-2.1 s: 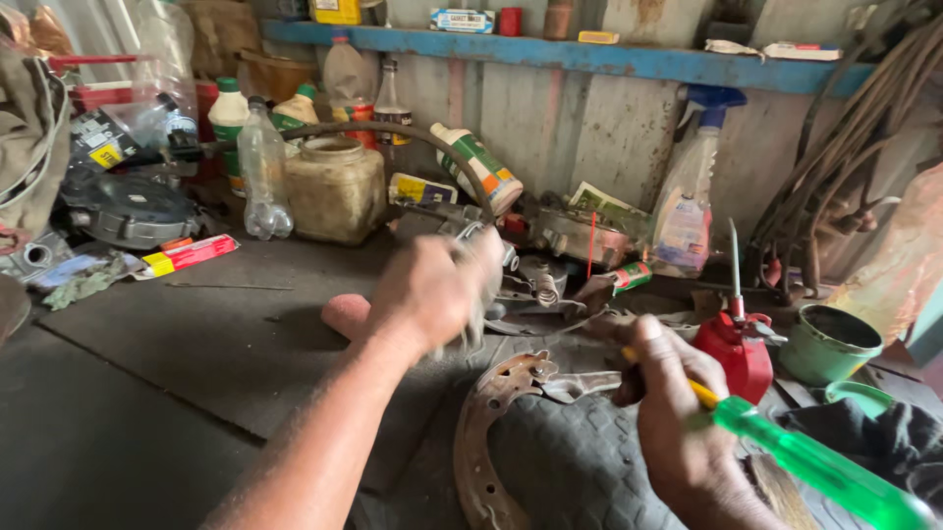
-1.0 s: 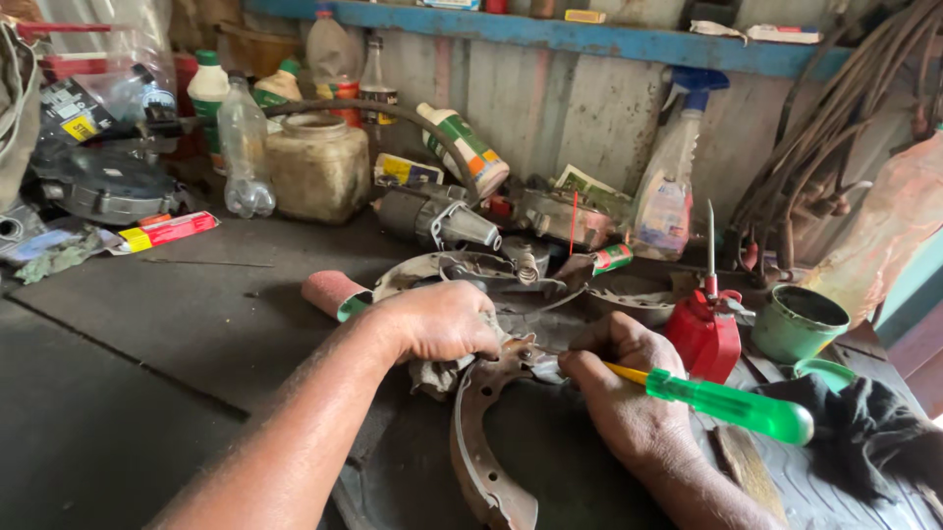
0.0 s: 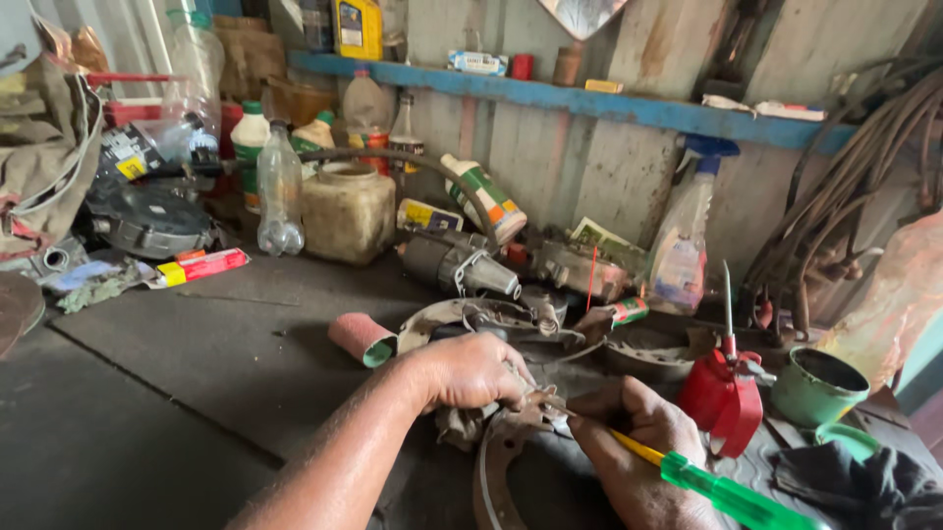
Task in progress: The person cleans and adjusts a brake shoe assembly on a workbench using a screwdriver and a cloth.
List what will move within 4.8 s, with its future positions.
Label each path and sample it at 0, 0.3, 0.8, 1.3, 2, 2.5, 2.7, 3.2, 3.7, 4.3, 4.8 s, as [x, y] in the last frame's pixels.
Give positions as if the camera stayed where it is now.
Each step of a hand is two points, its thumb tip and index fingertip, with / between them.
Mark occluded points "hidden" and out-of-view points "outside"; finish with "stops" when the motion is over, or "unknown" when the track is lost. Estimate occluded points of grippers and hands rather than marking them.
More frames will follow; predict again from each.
green and yellow screwdriver: [682, 473] [675, 448] [708, 438] [662, 476] [701, 457] [688, 477] [682, 467] [763, 457] [758, 431] [743, 443] [739, 442]
left hand: [518, 406]/[526, 395] [520, 387]/[527, 382] [521, 381]/[525, 382] [527, 381]/[524, 384] [528, 383]/[527, 385] [527, 385]/[528, 386] [527, 385]/[527, 386] [541, 392]/[528, 389] stops
right hand: [573, 421]/[578, 405] [572, 407]/[581, 406] [601, 401]/[604, 395] [579, 423]/[589, 418] [593, 419]/[593, 405] [586, 425]/[593, 417] [584, 424]/[593, 413] [632, 419]/[642, 410] [627, 415]/[636, 410] [618, 429]/[625, 419] [617, 430]/[625, 422]

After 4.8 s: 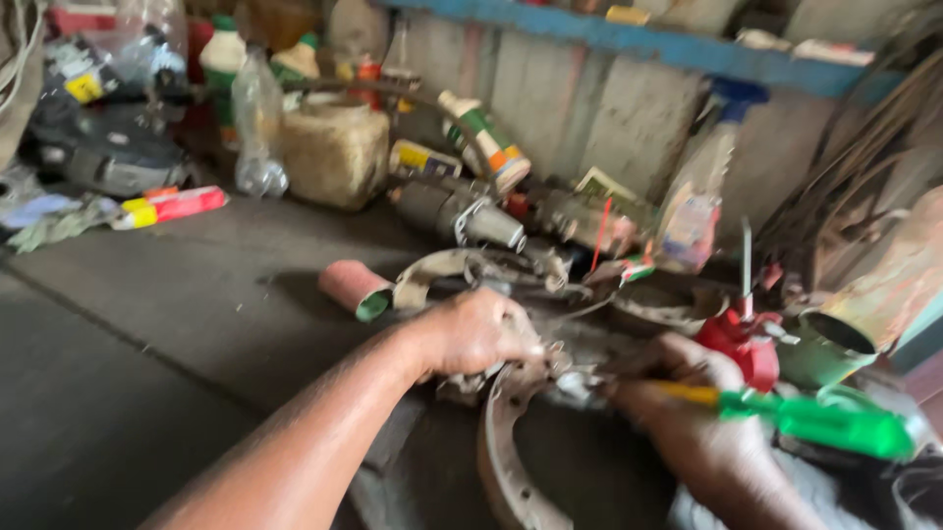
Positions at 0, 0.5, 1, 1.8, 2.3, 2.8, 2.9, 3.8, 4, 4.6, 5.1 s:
green and yellow screwdriver: [740, 405] [733, 419] [748, 416] [732, 424] [731, 424] [754, 418] [738, 424] [733, 428] [746, 430] [730, 431] [726, 433]
right hand: [614, 391]/[623, 384] [604, 389]/[617, 385] [615, 388]/[625, 381] [607, 397]/[614, 393] [603, 394]/[611, 390] [625, 388]/[631, 376] [614, 396]/[620, 387] [622, 387]/[638, 383] stops

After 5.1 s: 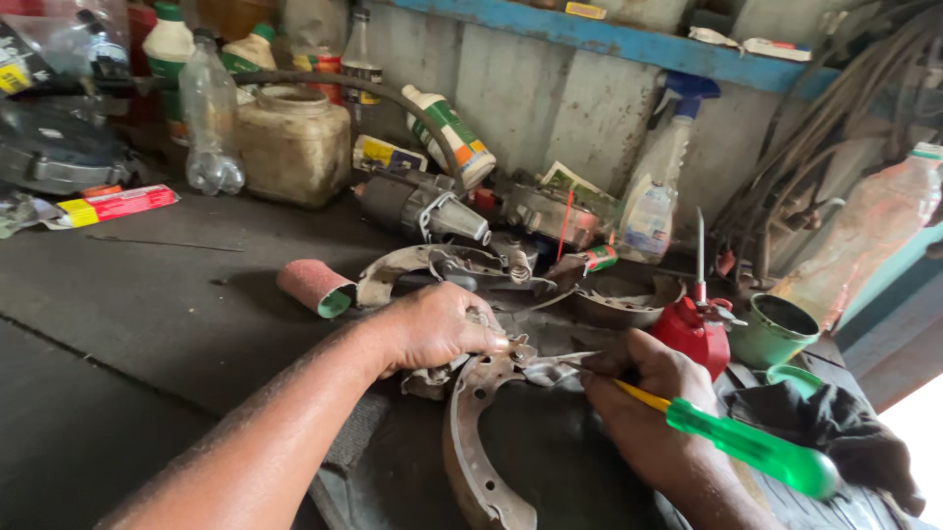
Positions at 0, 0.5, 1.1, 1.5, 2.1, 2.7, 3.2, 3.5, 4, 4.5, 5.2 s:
green and yellow screwdriver: [688, 420] [688, 425] [691, 426] [698, 435] [690, 419] [687, 441] [686, 444] [685, 443] [663, 447] [664, 460] [679, 437]
right hand: [584, 375]/[608, 377] [582, 375]/[599, 378] [587, 380]/[608, 373] [592, 385]/[612, 388] [589, 375]/[612, 379] [586, 388]/[607, 386] [581, 389]/[589, 382] [578, 386]/[593, 371] [565, 395]/[570, 382] [562, 400]/[568, 389] [555, 395]/[576, 401]

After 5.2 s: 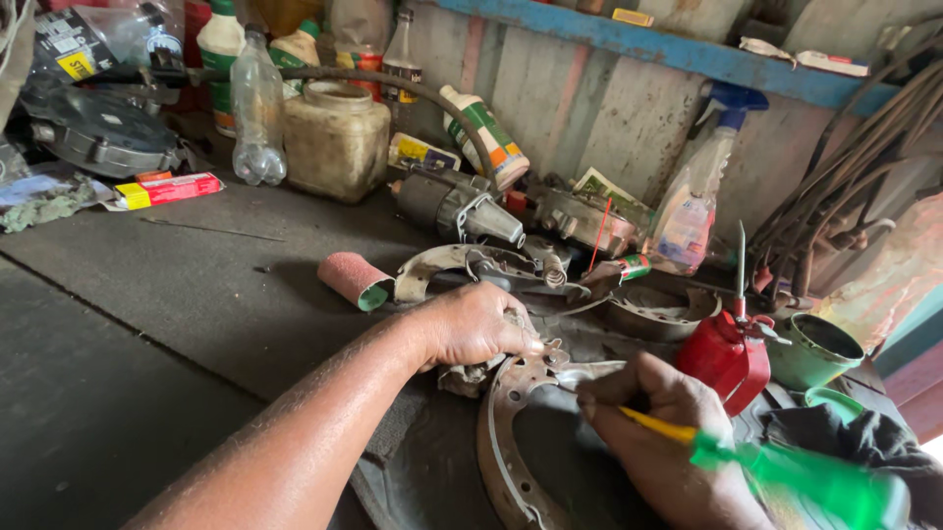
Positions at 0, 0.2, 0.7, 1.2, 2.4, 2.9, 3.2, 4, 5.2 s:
green and yellow screwdriver: [713, 452] [775, 445] [746, 457] [726, 467] [679, 460] [688, 465] [680, 469] [680, 459] [682, 487]
dirty grey cloth rag: [466, 377] [461, 381] [452, 385] [425, 381] [437, 390] stops
rusty brake shoe with lever: [498, 417] [496, 419] [484, 428] [452, 436] [460, 443] stops
left hand: [538, 354]/[525, 346] [535, 355]/[523, 348] [511, 379]/[521, 348] [515, 368]/[500, 352] [525, 385]/[504, 362] [521, 383]/[503, 362] stops
right hand: [585, 401]/[606, 408] [643, 372]/[655, 368] [638, 387]/[648, 366] [598, 407]/[604, 396] [572, 407]/[578, 389] [572, 410]/[575, 391] [565, 414]/[571, 395] [573, 410]/[575, 389] [570, 417]/[576, 408]

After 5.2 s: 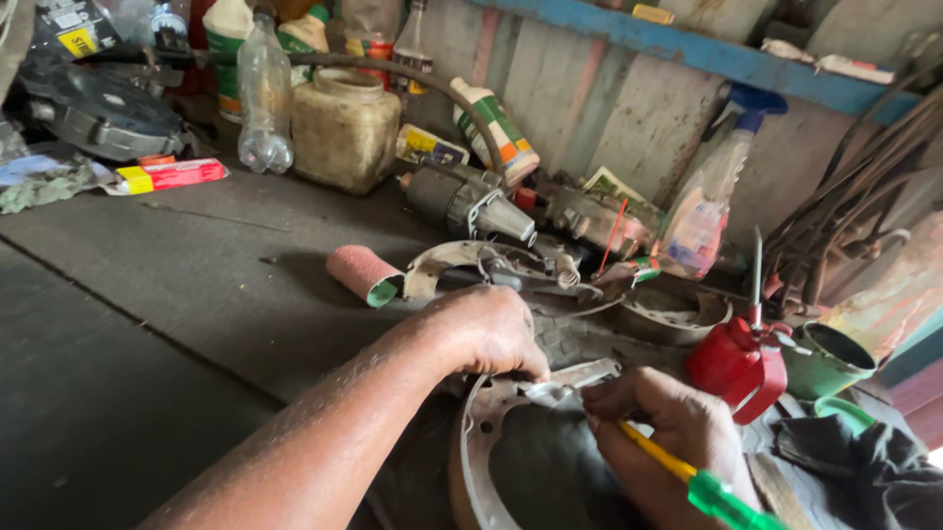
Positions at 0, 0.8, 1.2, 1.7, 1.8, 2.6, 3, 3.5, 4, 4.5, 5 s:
green and yellow screwdriver: [709, 495] [709, 494] [722, 459] [722, 475] [718, 504] [707, 522] [620, 490] [715, 492] [821, 495] [804, 526] outside
right hand: [591, 418]/[598, 409] [600, 415]/[601, 399] [615, 401]/[616, 387] [609, 406]/[610, 391] [603, 419]/[607, 408] [633, 396]/[654, 356] [658, 401]/[622, 355] [662, 407]/[651, 357] [648, 410]/[626, 369] [640, 431]/[611, 383] [632, 434]/[598, 389]

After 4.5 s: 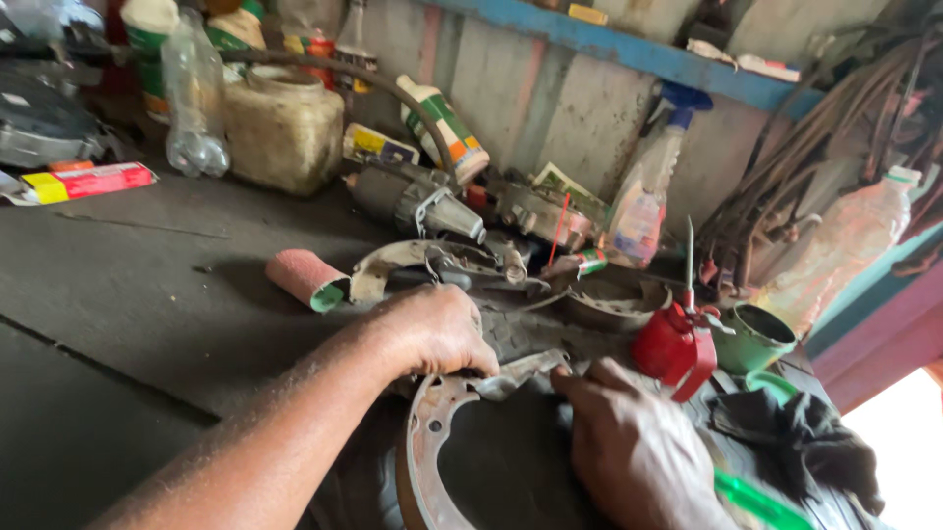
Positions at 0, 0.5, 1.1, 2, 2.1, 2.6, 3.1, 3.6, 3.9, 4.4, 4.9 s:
green and yellow screwdriver: [729, 489] [724, 502] [721, 478] [718, 488] [723, 461] [722, 462] [722, 463] [725, 473] [718, 490] [713, 476] [703, 487]
right hand: [583, 414]/[556, 371] [576, 419]/[544, 378] [572, 402]/[551, 366] [572, 402]/[550, 370] [579, 379]/[568, 364] [582, 378]/[566, 353] [584, 388]/[565, 357] [573, 388]/[558, 361] [564, 406]/[546, 369] [567, 389]/[549, 369] [547, 398]/[533, 367]

